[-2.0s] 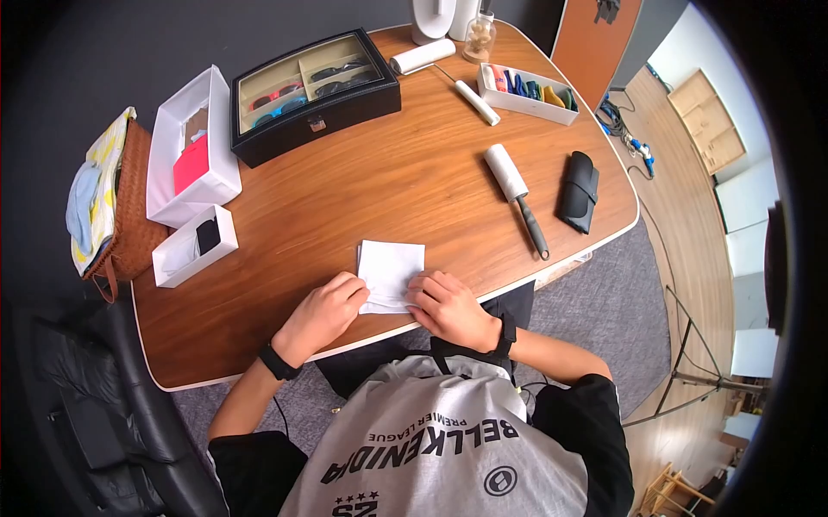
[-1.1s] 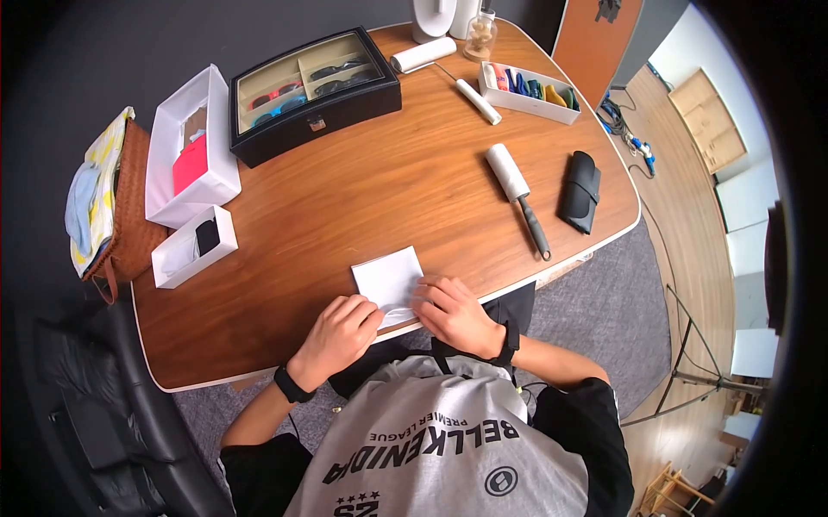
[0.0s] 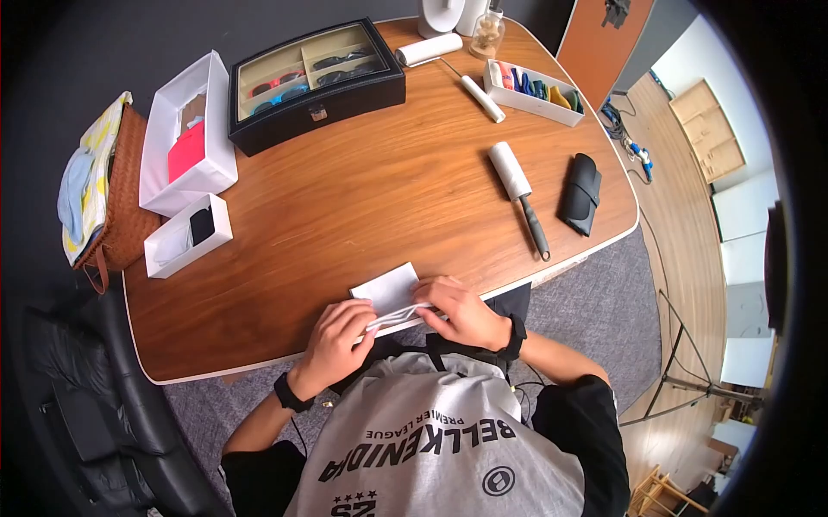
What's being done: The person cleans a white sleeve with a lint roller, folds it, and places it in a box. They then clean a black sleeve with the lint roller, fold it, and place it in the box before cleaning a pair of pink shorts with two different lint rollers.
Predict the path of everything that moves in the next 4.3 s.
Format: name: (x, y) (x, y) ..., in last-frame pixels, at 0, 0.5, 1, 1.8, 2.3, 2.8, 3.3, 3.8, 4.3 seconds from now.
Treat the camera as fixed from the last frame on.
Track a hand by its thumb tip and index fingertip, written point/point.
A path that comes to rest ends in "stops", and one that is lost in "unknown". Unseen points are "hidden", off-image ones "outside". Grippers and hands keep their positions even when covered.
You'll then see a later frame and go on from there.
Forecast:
white arm sleeve: (388, 297) (384, 295) (382, 291) (397, 330) (326, 317) (177, 251) (172, 244) (177, 243) (169, 245)
left hand: (373, 330)/(373, 319) (363, 302)/(358, 293) (358, 296)/(355, 283) (379, 348)/(383, 332) (306, 320)/(303, 300) (166, 255)/(163, 240) (158, 248)/(150, 239) (167, 252)/(165, 250) (172, 258)/(167, 252)
right hand: (420, 316)/(417, 301) (406, 281)/(408, 273) (404, 281)/(403, 264) (425, 341)/(409, 325) (355, 312)/(358, 308) (187, 241)/(196, 245) (183, 232)/(191, 234) (187, 231)/(197, 240) (179, 246)/(179, 239)

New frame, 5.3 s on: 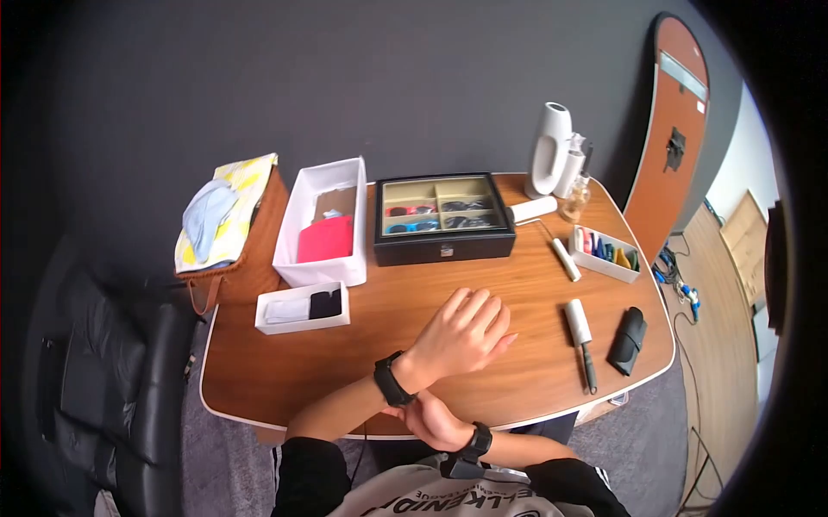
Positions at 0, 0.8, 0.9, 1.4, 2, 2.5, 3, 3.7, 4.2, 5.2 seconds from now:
black arm sleeve: (321, 305) (321, 305) (321, 305) (321, 305) (324, 302) (327, 300) (316, 296) (468, 352) stops
left hand: (503, 334)/(497, 313) (543, 321)/(536, 314) (544, 323)/(536, 316) (524, 326)/(515, 321) (350, 294)/(343, 299) (332, 308)/(318, 302) (317, 299)/(307, 299) (456, 357)/(458, 348) (448, 368)/(453, 361) (396, 356)/(394, 375)
right hand: (403, 379)/(374, 385) (448, 380)/(414, 381) (444, 383)/(411, 386) (441, 387)/(405, 391) (534, 441)/(514, 479) outside outside (476, 371)/(483, 357) (456, 391)/(463, 377) (529, 348)/(526, 353)

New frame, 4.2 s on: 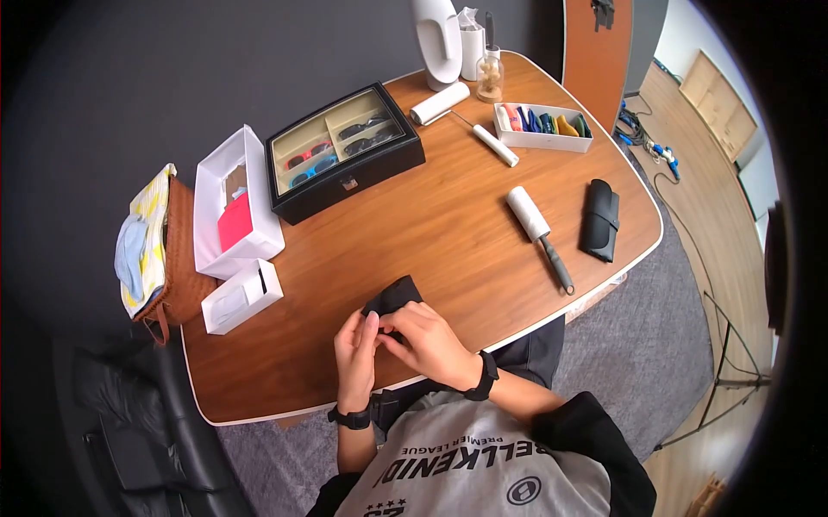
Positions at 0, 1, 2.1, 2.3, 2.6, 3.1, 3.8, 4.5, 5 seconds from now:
black arm sleeve: (393, 299) (394, 298) (404, 280) (402, 280) (405, 279) (410, 277) (395, 284) (403, 283) (418, 282)
lint roller with grey handle: (540, 237) (540, 237) (541, 236) (514, 246) (486, 267) (530, 244) (500, 268) (478, 257) (477, 253)
left hand: (370, 318)/(378, 306) (317, 320)/(323, 341) (375, 339)/(357, 310) (375, 339)/(357, 309) unknown
right hand: (386, 341)/(384, 325) (467, 264)/(467, 270) (547, 270)/(555, 259) (525, 283)/(528, 271) (501, 300)/(505, 285) (536, 279)/(541, 262) (515, 305)/(509, 275) (488, 292)/(489, 277) (495, 280)/(498, 251)

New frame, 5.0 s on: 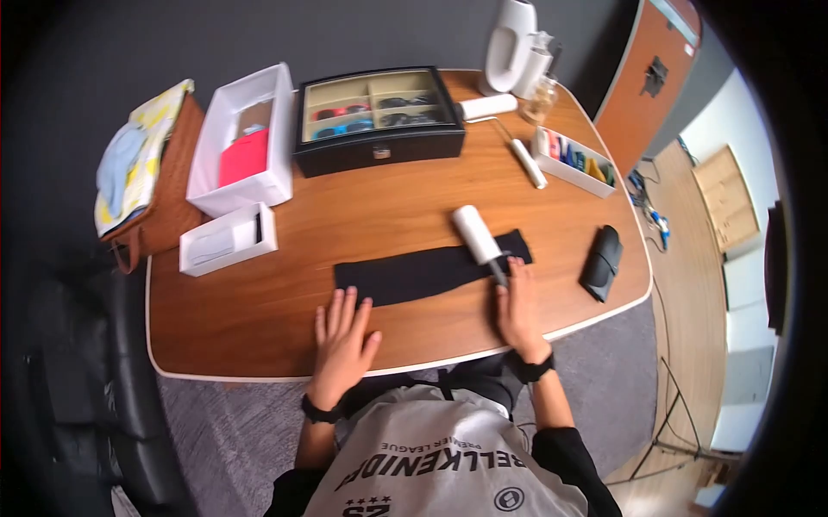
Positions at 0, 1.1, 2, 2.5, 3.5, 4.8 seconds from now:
black arm sleeve: (431, 271) (463, 267) (454, 275) (450, 280) (434, 266) hidden
lint roller with grey handle: (489, 258) (455, 290) (490, 302) (532, 308) (497, 286) (492, 281)
left hand: (378, 335)/(366, 300) (397, 330)/(379, 295) unknown
right hand: (501, 289)/(513, 262) (465, 328)/(471, 301) (497, 338)/(503, 310) (531, 343)/(542, 316) (500, 320)/(509, 299) (501, 315)/(506, 296)

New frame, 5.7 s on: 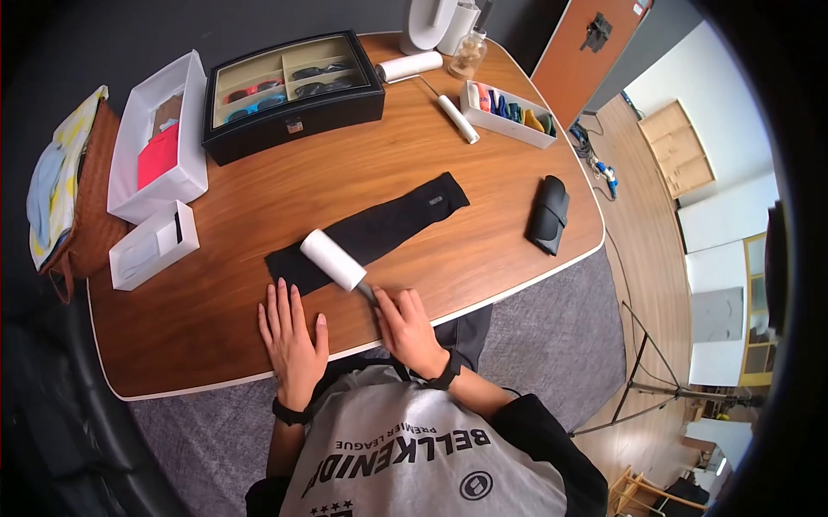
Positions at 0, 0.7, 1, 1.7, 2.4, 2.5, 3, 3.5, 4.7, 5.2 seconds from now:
black arm sleeve: (370, 233) (364, 235) (369, 230) (363, 235) (364, 233) (365, 231) (368, 231) (361, 229) (359, 226) (347, 236)
lint roller with grey handle: (354, 280) (480, 218) (365, 269) (331, 289) (461, 222) (479, 219) (352, 282) (469, 215) (442, 222) (377, 246)
left hand: (317, 317)/(292, 286) (318, 317)/(291, 287) (318, 317)/(288, 286) (309, 307)/(276, 275) stops
right hand: (384, 311)/(382, 287) (483, 252)/(488, 235) (388, 302)/(387, 279) (355, 330)/(343, 293) (464, 257)/(465, 225) (480, 252)/(483, 221) (377, 312)/(371, 282) (472, 250)/(475, 223) (450, 258)/(449, 231) (399, 281)/(392, 252)

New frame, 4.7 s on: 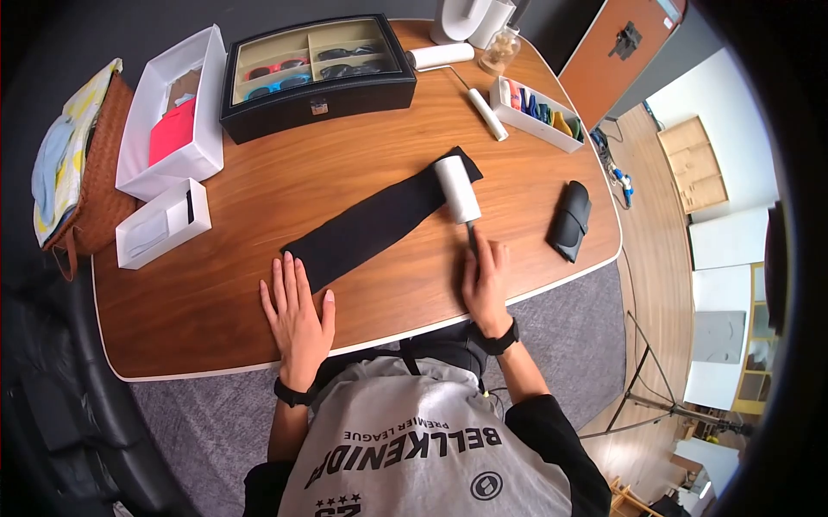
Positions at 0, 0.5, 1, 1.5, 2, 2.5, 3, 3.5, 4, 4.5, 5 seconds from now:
black arm sleeve: (383, 217) (370, 226) (380, 217) (376, 219) (376, 219) (376, 220) (367, 224) (367, 224) (368, 224) (372, 219) (366, 224)
lint roller with grey handle: (467, 220) (400, 238) (461, 213) (351, 274) (342, 279) (331, 290) (320, 302) (319, 304) (338, 280) (366, 265) (466, 210)
left hand: (325, 293)/(295, 260) (326, 294)/(295, 260) (326, 294)/(293, 260) (327, 295)/(283, 262) (315, 295)/(268, 267) (314, 300)/(283, 266) (318, 306)/(288, 272) unknown
right hand: (472, 256)/(474, 230) (419, 276)/(415, 246) (469, 250)/(471, 224) (373, 308)/(366, 279) (364, 313)/(357, 283) (356, 322)/(344, 294) (345, 333)/(332, 307) (343, 336)/(330, 309) (360, 316)/(354, 286) (387, 297)/(384, 270) (469, 243)/(473, 218)

